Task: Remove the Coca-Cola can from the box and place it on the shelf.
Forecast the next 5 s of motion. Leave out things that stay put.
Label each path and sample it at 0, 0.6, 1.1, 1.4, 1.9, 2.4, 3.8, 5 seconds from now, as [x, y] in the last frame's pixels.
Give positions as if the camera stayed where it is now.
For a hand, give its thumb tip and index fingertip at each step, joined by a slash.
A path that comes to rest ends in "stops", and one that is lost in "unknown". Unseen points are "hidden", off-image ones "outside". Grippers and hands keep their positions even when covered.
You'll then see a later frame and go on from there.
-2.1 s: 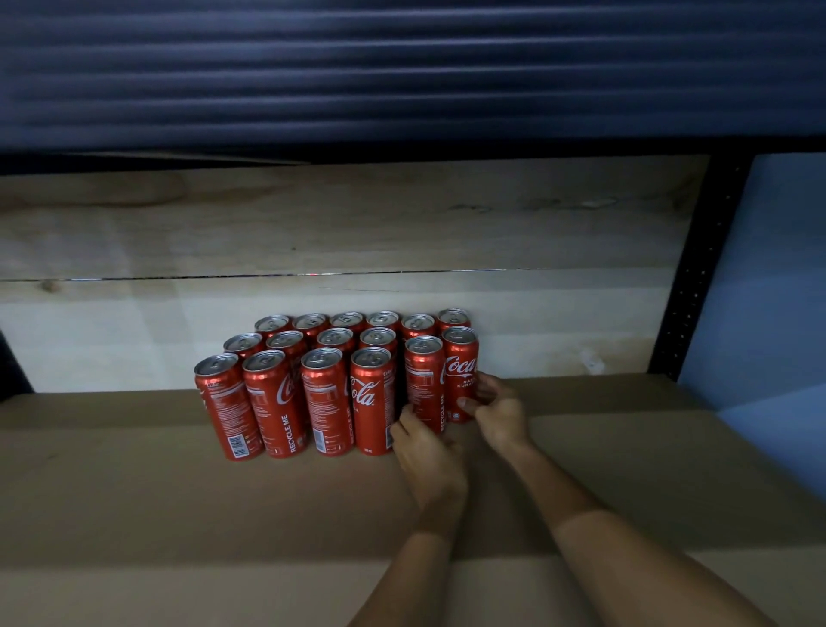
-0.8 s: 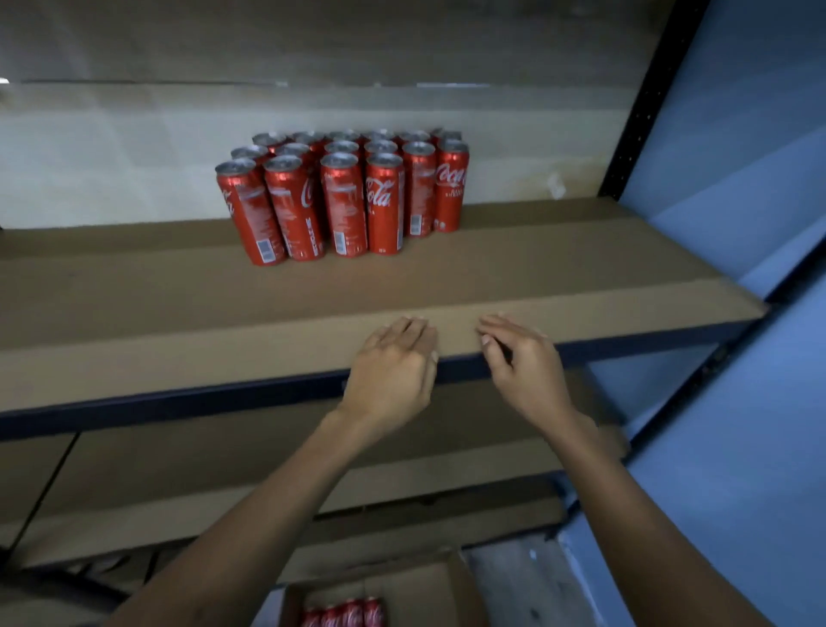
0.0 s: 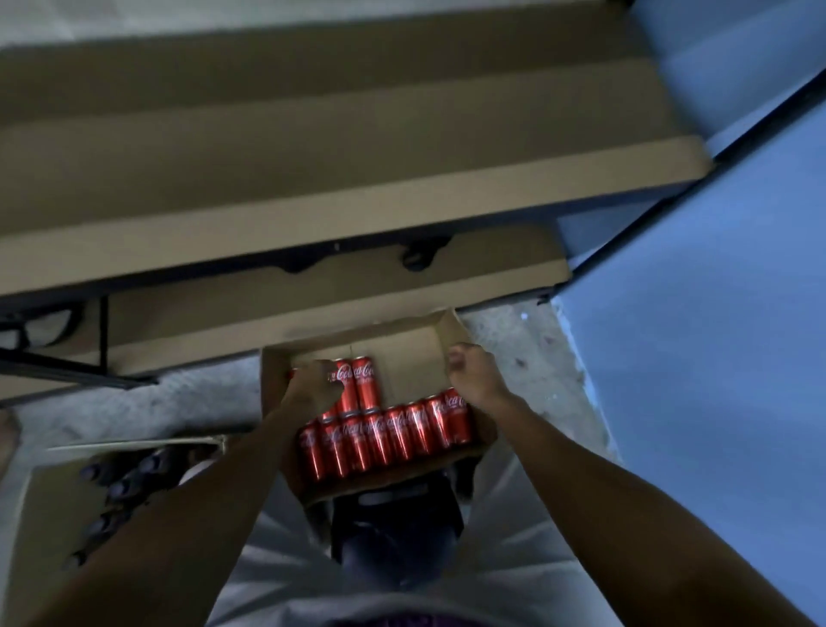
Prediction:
red Coca-Cola can: [323, 380] [323, 380] [323, 380] [334, 384] [343, 380] [344, 385] [353, 379] hidden
red Coca-Cola can: [366, 383] [366, 383] [366, 383] [371, 377] [379, 373] [379, 375] [384, 372] hidden
left hand: [345, 384]/[343, 377] [332, 402]/[334, 408] [338, 398]/[333, 394] [353, 395]/[344, 391] [360, 395]/[346, 392] [358, 395]/[342, 395] [376, 399]/[359, 371] unknown
right hand: [449, 371]/[441, 357] [397, 405]/[397, 400] [381, 398]/[382, 395] [375, 400]/[378, 384] [379, 396]/[391, 382] [375, 392]/[385, 387] [371, 385]/[379, 356] unknown

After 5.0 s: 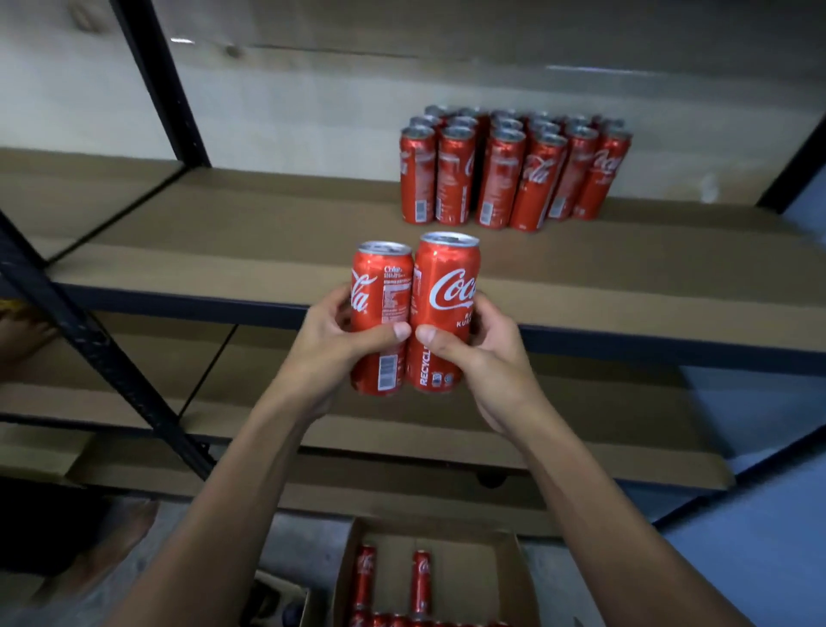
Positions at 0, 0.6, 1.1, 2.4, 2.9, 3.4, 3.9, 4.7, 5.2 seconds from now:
red Coca-Cola can: [381, 317] [340, 196] [356, 171] [365, 148] stops
red Coca-Cola can: [443, 310] [379, 191] [386, 163] [393, 148] stops
left hand: [407, 333]/[393, 294] [352, 203]/[339, 181] [360, 176]/[344, 150] [343, 271]/[349, 260] [350, 439]/[358, 389] [395, 573]/[396, 563] [391, 596]/[382, 586] [385, 592]/[365, 586] [387, 594]/[371, 586]
right hand: [421, 333]/[433, 293] [354, 205]/[375, 177] [368, 175]/[384, 166] [371, 267]/[374, 262] [439, 424]/[428, 389] [464, 569]/[459, 549] [428, 599]/[430, 582] [418, 593]/[428, 590] [421, 601]/[440, 584]

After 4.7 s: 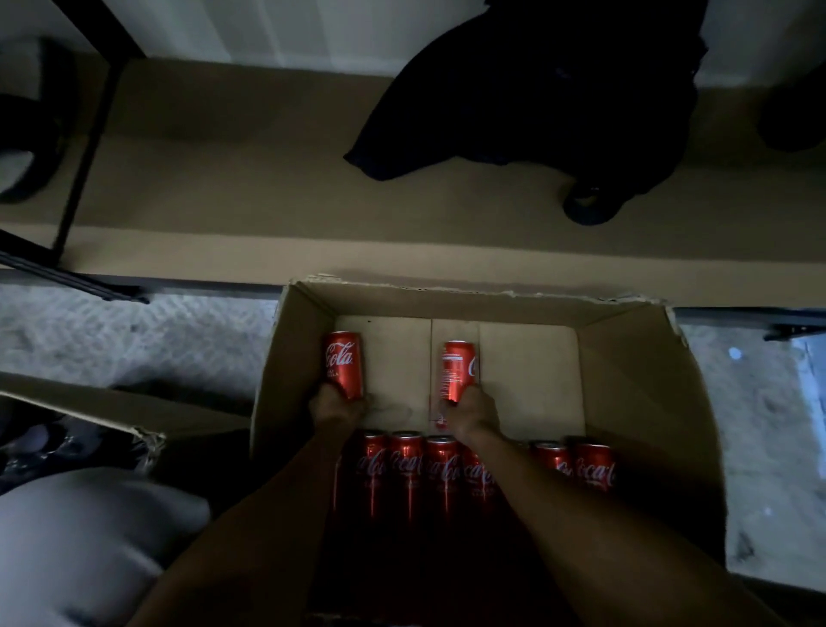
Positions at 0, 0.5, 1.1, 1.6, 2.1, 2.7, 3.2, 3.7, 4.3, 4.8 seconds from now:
red Coca-Cola can: [457, 375] [469, 391] hidden hidden hidden hidden hidden hidden hidden hidden
left hand: [379, 404]/[345, 393] [382, 411]/[354, 397] outside/[452, 473] unknown
right hand: [439, 404]/[456, 397] [447, 421]/[481, 390] outside/[563, 477] unknown

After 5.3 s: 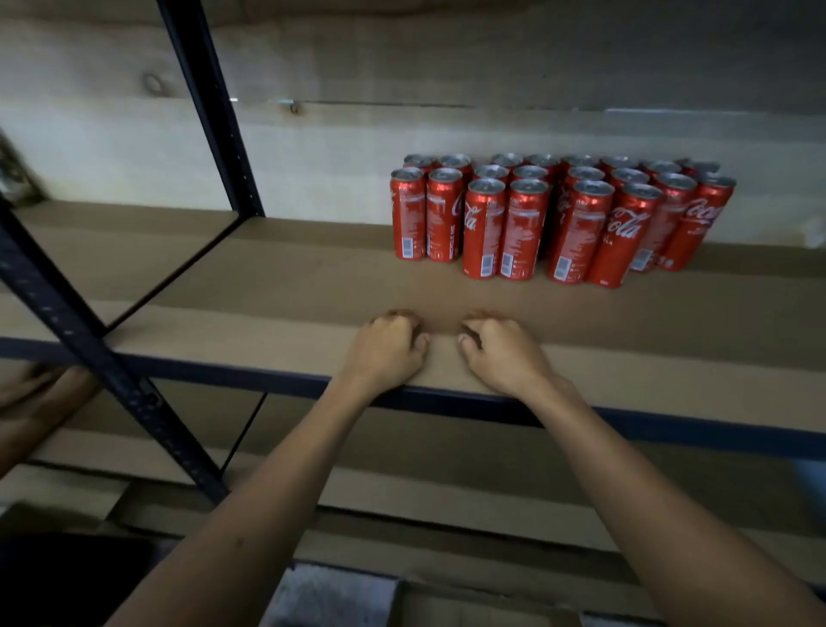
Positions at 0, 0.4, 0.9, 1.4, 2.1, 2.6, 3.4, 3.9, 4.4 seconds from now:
left hand: [424, 335]/[416, 327] [472, 443]/[454, 387] outside/[501, 607] outside outside outside outside outside outside
right hand: [463, 335]/[463, 322] [535, 453]/[524, 410] outside/[582, 623] outside outside outside outside outside outside

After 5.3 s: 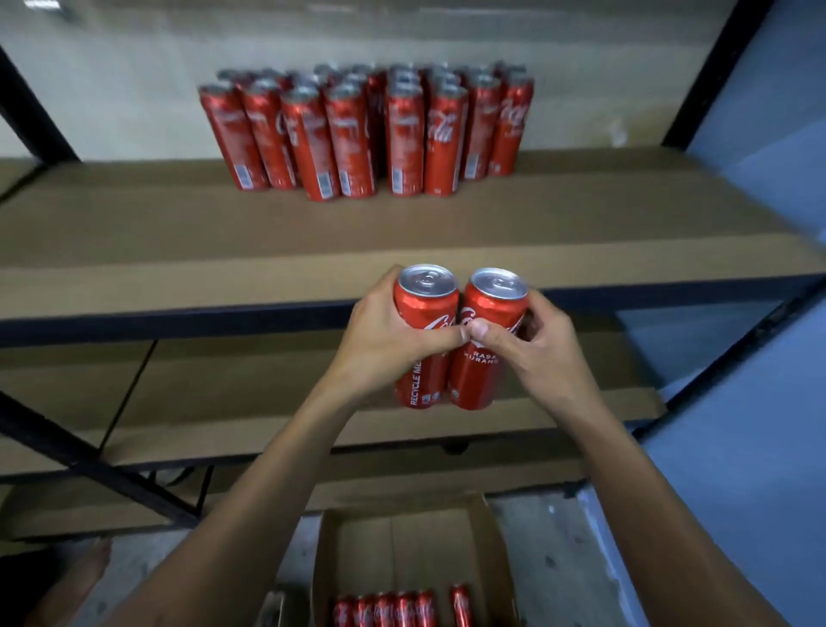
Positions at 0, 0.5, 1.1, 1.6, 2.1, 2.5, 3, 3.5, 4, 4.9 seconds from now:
red Coca-Cola can: [425, 336] [464, 194] [477, 178] [485, 162] [484, 145] stops
red Coca-Cola can: [485, 339] [518, 189] [529, 170] [528, 154] [517, 142] stops
left hand: [473, 333]/[439, 286] [494, 193]/[458, 136] [484, 222]/[460, 176] [504, 207]/[459, 182] [492, 190]/[466, 172] [490, 187]/[473, 183] [481, 236]/[486, 226] [477, 343]/[476, 293] [410, 512]/[407, 491] [388, 610]/[386, 601]
right hand: [472, 325]/[480, 290] [501, 177]/[514, 152] [512, 218]/[525, 174] [511, 205]/[521, 173] [494, 189]/[509, 166] [512, 192]/[516, 188] [542, 219]/[540, 211] [532, 305]/[533, 280] [482, 492]/[480, 468] [438, 613]/[439, 610]

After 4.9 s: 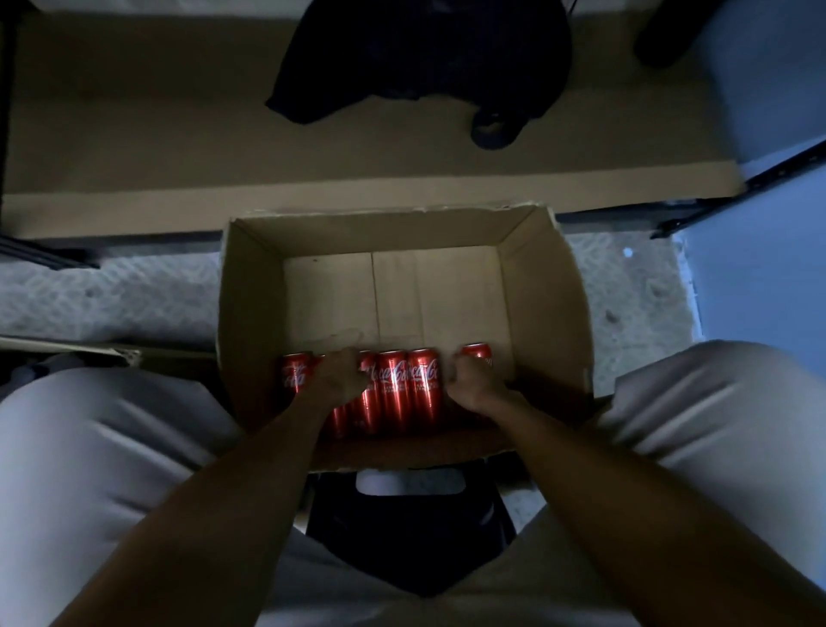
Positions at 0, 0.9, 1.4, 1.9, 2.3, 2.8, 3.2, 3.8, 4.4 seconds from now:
red Coca-Cola can: [365, 393] [364, 384] [368, 391] [363, 429] [345, 401] hidden hidden hidden hidden
red Coca-Cola can: [426, 385] [413, 373] [419, 406] [431, 500] [442, 470] hidden hidden hidden hidden
left hand: [366, 374]/[364, 361] [370, 375]/[359, 347] [383, 407]/[379, 368] [373, 418]/[372, 383] [374, 378]/[345, 350] [385, 276]/[327, 214] unknown
right hand: [448, 379]/[448, 375] [415, 379]/[428, 340] [415, 403]/[419, 355] [429, 434]/[429, 394] [430, 371]/[462, 352] [467, 275]/[506, 229] unknown

